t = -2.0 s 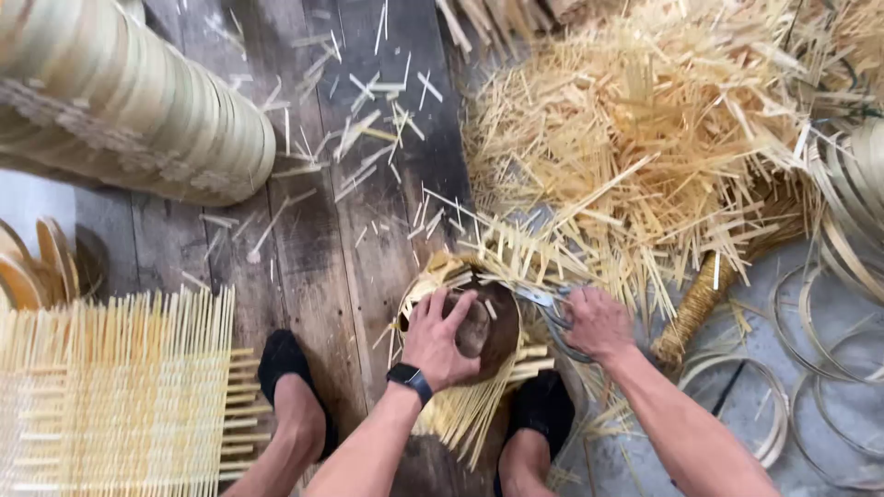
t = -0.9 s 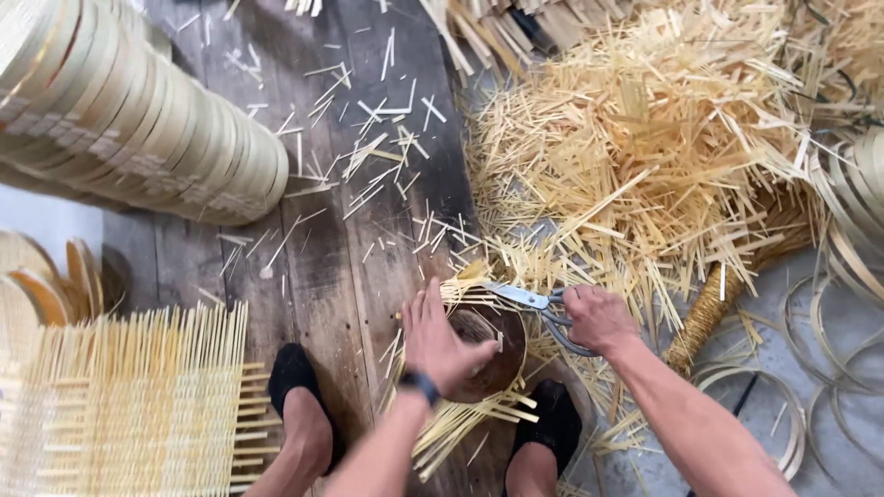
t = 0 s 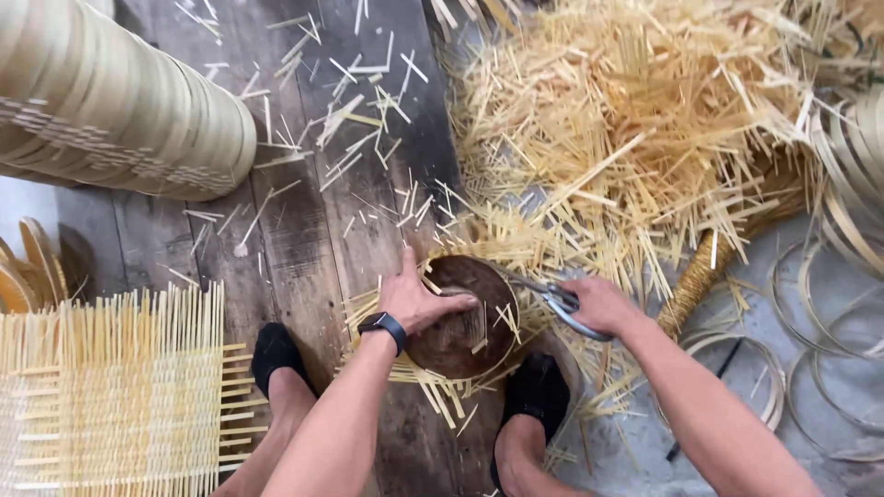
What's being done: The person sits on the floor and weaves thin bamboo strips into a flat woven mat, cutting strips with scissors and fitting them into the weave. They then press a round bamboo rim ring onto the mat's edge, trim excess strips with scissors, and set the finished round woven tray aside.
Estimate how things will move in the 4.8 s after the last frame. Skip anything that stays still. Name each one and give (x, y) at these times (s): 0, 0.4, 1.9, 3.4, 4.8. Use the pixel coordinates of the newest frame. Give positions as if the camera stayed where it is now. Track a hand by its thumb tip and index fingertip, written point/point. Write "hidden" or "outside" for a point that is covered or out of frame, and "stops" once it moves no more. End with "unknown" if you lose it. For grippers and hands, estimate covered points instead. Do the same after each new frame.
large metal scissors: (558, 297) (535, 283) (543, 291) (533, 293) (531, 313)
round dark wooden mold with knob: (460, 318) (455, 315) (451, 323) (450, 328) (446, 338)
left hand: (475, 306)/(403, 250) (488, 328)/(431, 284) (468, 351)/(441, 279) (473, 359)/(473, 305) (462, 384)/(469, 315)
right hand: (562, 317)/(567, 304) (549, 298)/(561, 280) (570, 301)/(570, 289) (549, 297)/(564, 281) (537, 330)/(565, 307)

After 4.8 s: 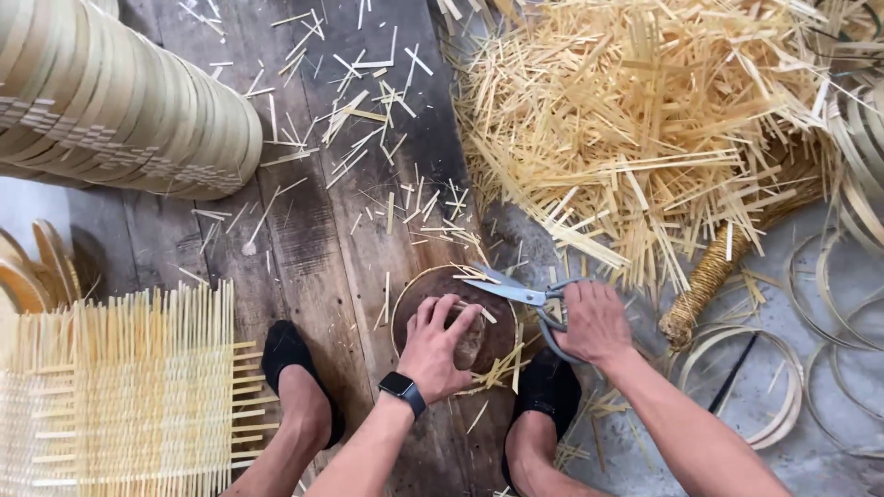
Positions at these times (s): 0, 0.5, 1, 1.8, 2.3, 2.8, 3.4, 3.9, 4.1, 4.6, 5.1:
large metal scissors: (543, 302) (595, 264) (550, 273) stops
round dark wooden mold with knob: (454, 329) (460, 327) (473, 332) (466, 331) (466, 317) (465, 310) (489, 325) (620, 279) (619, 291) (621, 294) (627, 297)
round woven bamboo tray: (454, 329) (460, 327) (473, 331) (466, 335) (466, 319) (465, 312) (472, 291) (426, 317) (420, 309) (283, 135) outside
left hand: (471, 375)/(478, 306) (417, 263)/(420, 270) (477, 269)/(464, 268) (410, 323)/(408, 325) (436, 358)/(441, 356) (442, 358)/(446, 353) (467, 311)/(456, 280) (368, 285)/(369, 286) (462, 346)/(454, 312) (266, 250)/(282, 231) outside
right hand: (547, 322)/(575, 299) (581, 306)/(607, 283) (514, 300)/(519, 299) (523, 323)/(526, 327) (519, 331)/(514, 341) (514, 337)/(511, 336) (476, 349)/(501, 302) (595, 296)/(647, 259) (592, 306)/(634, 260) (595, 303)/(642, 257) (603, 312)/(648, 263)

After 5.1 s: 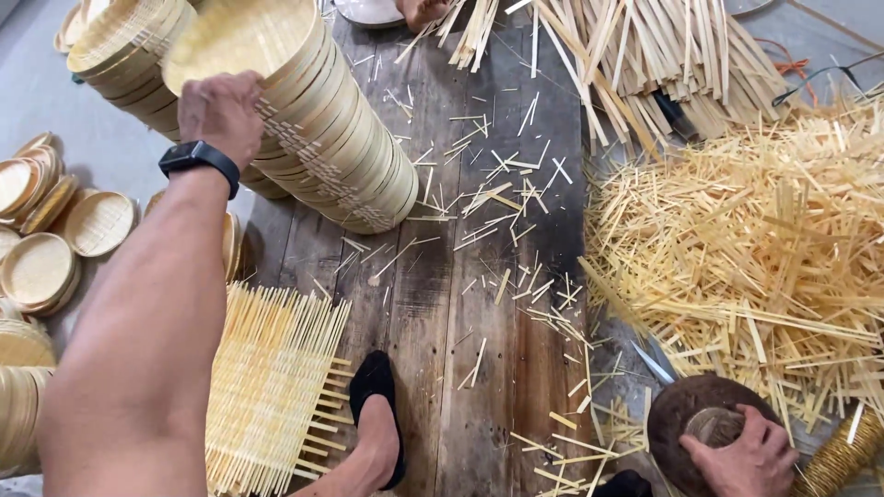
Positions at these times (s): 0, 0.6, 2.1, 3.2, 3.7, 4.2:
round dark wooden mold with knob: (713, 435) (716, 431) (524, 352) hidden hidden hidden
square woven bamboo mat: (249, 387) (249, 387) (221, 365) (542, 371) (537, 378) (545, 375)
left hand: (246, 85)/(260, 76) (259, 104)/(263, 74) (319, 328)/(329, 321) (506, 432)/(549, 380) (506, 434)/(547, 381) (514, 430)/(556, 380)
right hand: (684, 442)/(745, 408) (687, 439)/(754, 407) (597, 409)/(585, 412) (606, 403)/(604, 379) (778, 483)/(770, 474) outside

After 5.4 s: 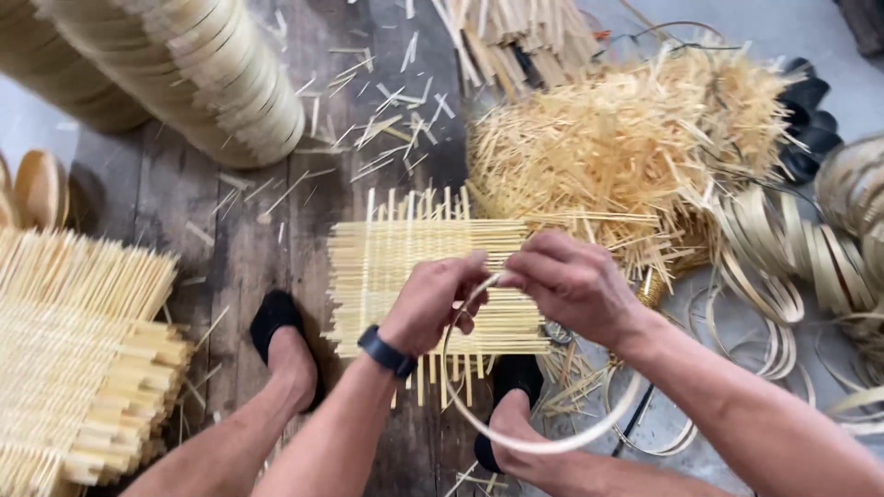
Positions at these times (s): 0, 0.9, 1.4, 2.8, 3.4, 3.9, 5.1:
bamboo rim ring: (541, 362) (414, 223) (438, 277) (438, 270) (423, 272) (419, 286) (418, 294)
left hand: (477, 245)/(491, 278) (334, 222)/(362, 250) (387, 229)/(386, 264) (358, 261)/(366, 282) (356, 267)/(357, 264) (362, 290)/(357, 279) (365, 290)/(363, 286)
right hand: (503, 277)/(510, 260) (570, 230)/(537, 251) (568, 232)/(568, 272) (528, 251)/(522, 285) (488, 270)/(490, 265) (477, 282)/(483, 275) (483, 282)/(488, 279)

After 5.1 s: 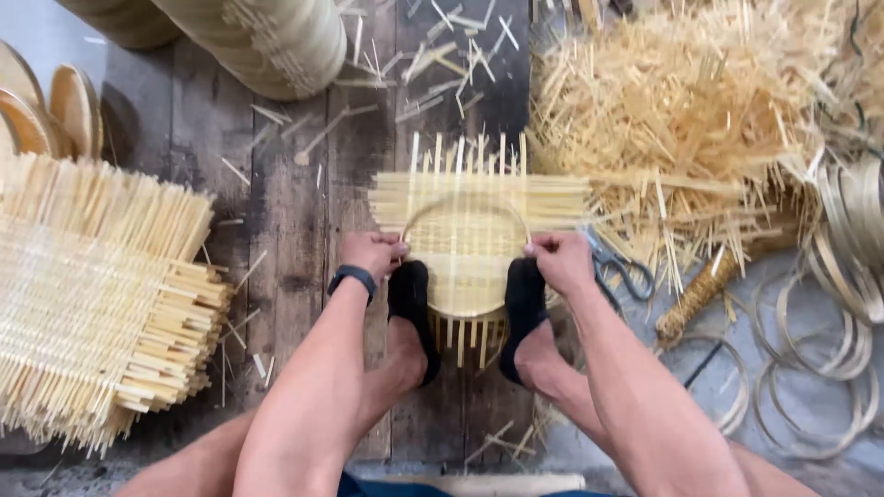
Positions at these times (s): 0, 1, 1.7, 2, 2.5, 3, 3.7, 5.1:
large metal scissors: (610, 265) (610, 265) (610, 265) (610, 265) (583, 258) (589, 326) (556, 262) (568, 256)
square woven bamboo mat: (470, 251) (469, 222) (477, 248) (521, 245) (514, 238) (495, 219) (503, 230) (518, 232)
bamboo rim ring: (466, 257) (468, 256) (461, 254) (484, 237) (474, 259) (468, 248) (475, 256) (482, 260)
left hand: (404, 245)/(401, 241) (467, 188)/(461, 203) (478, 215)/(461, 193) (482, 260)/(489, 254) (482, 306)/(507, 232) (495, 271)/(483, 217) (514, 275)/(487, 228) (498, 286)/(500, 233)
right hand: (530, 246)/(536, 243) (484, 197)/(482, 185) (640, 210)/(655, 230) (672, 294)/(673, 292) (582, 295)/(599, 271) (570, 347)/(588, 339) (549, 283)/(580, 267) (569, 271)/(573, 261)

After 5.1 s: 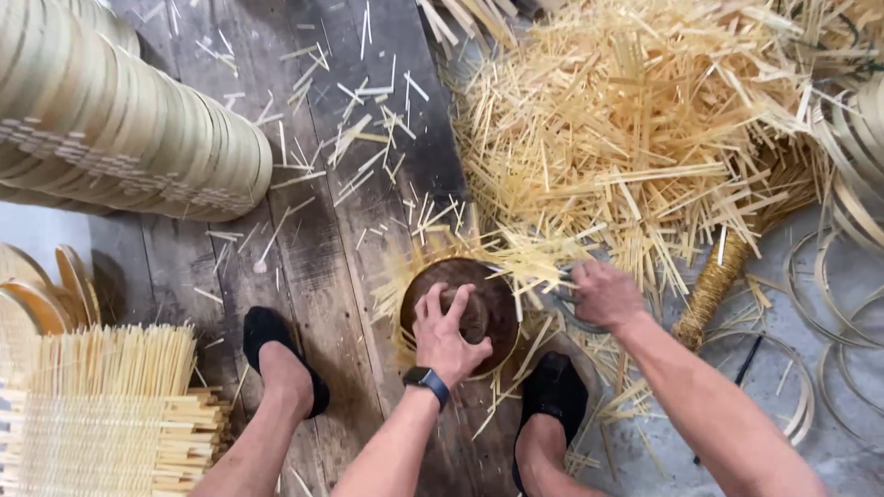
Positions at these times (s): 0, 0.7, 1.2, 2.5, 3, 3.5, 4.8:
large metal scissors: (566, 283) (543, 291) (546, 288) (538, 292) (549, 298) (541, 292) (645, 238)
round dark wooden mold with knob: (460, 318) (461, 330) (462, 328) (464, 337) (463, 332) (465, 336) (454, 346)
square woven bamboo mat: (453, 311) (456, 324) (458, 323) (464, 336) (463, 332) (465, 336) (454, 346)
bamboo rim ring: (460, 319) (461, 332) (462, 330) (464, 337) (463, 332) (465, 336) (454, 346)
left hand: (486, 341)/(471, 287) (457, 371)/(488, 324) (480, 352)/(473, 293) (490, 358)/(458, 299) (482, 364)/(469, 297) (480, 367)/(460, 290) (463, 281)/(450, 281)
right hand: (580, 292)/(584, 279) (561, 305)/(565, 275) (573, 308)/(575, 279) (562, 301)/(569, 282) (573, 302)/(580, 288) (572, 306)/(581, 288) (633, 261)/(661, 261)

